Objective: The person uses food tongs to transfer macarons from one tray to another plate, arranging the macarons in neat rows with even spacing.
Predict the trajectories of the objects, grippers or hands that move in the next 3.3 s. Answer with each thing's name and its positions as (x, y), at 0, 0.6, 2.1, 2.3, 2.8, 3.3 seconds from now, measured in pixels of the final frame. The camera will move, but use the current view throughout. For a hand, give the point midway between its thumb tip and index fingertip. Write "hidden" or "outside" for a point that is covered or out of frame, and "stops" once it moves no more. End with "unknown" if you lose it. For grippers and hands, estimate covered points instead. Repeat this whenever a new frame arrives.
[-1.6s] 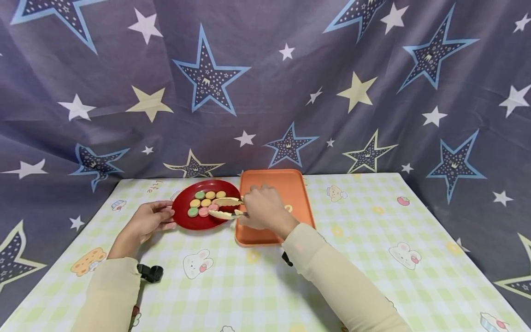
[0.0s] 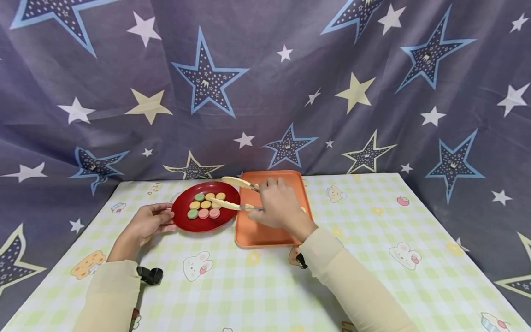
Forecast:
cream-tipped food tongs: (245, 196) (281, 187) (330, 181) (332, 185) (331, 191) (331, 193)
right hand: (251, 202) (283, 191) (326, 185) (326, 189) (325, 195) (325, 198)

